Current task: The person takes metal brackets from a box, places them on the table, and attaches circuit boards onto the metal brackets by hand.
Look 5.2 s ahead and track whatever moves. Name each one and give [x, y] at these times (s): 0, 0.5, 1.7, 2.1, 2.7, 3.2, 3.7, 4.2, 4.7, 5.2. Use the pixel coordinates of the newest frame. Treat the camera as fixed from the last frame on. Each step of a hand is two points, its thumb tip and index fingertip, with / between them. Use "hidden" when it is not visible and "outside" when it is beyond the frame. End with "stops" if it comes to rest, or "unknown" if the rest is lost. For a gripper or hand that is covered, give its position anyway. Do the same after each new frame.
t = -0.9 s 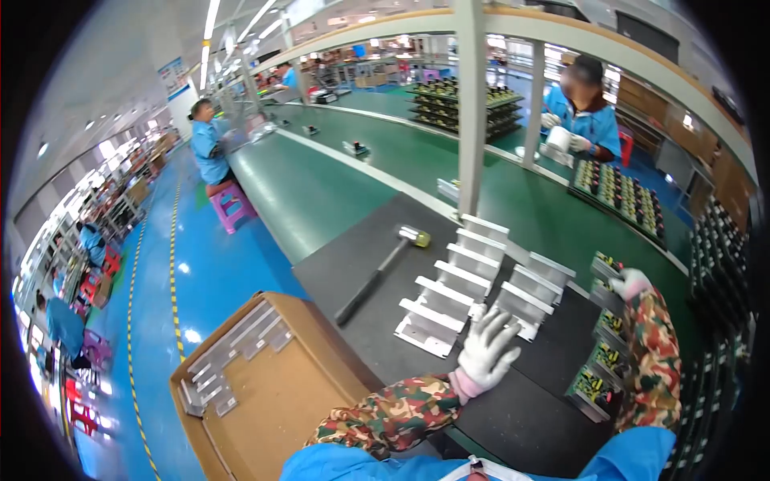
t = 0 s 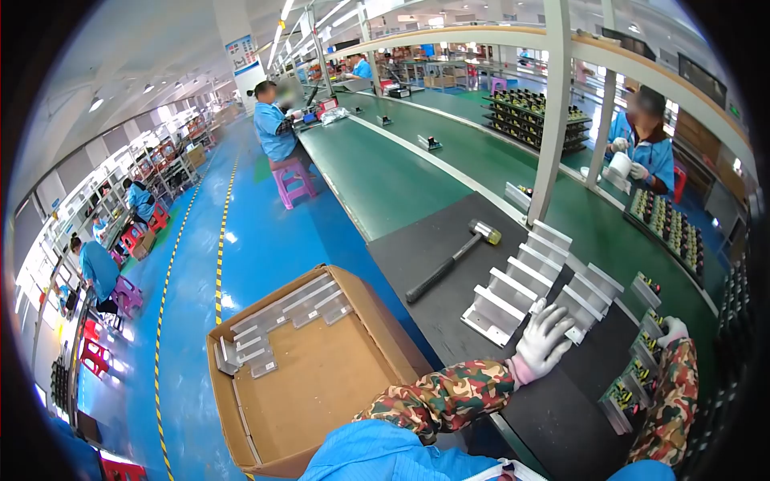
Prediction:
right hand: [661, 343]/[664, 326] [652, 350]/[656, 328] [645, 452]/[679, 426] [653, 435]/[678, 414] [653, 434]/[679, 418] [653, 435]/[679, 419] [653, 435]/[680, 419] [653, 435]/[680, 419] [672, 390]/[693, 365] [648, 347]/[650, 330]

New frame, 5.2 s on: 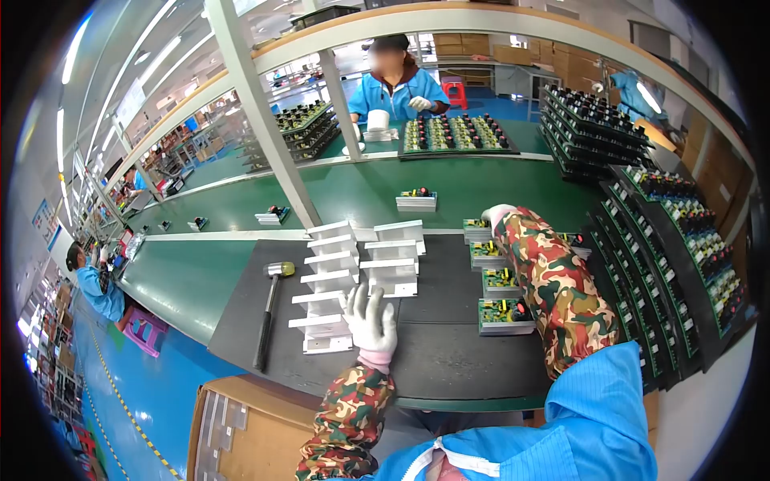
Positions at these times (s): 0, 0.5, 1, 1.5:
green circuit board on metal bracket: [482, 228] [530, 210] [569, 313] [567, 297]
right hand: [494, 238]/[486, 224] [552, 231]/[544, 202] [586, 324]/[578, 303] [577, 316]/[574, 283]

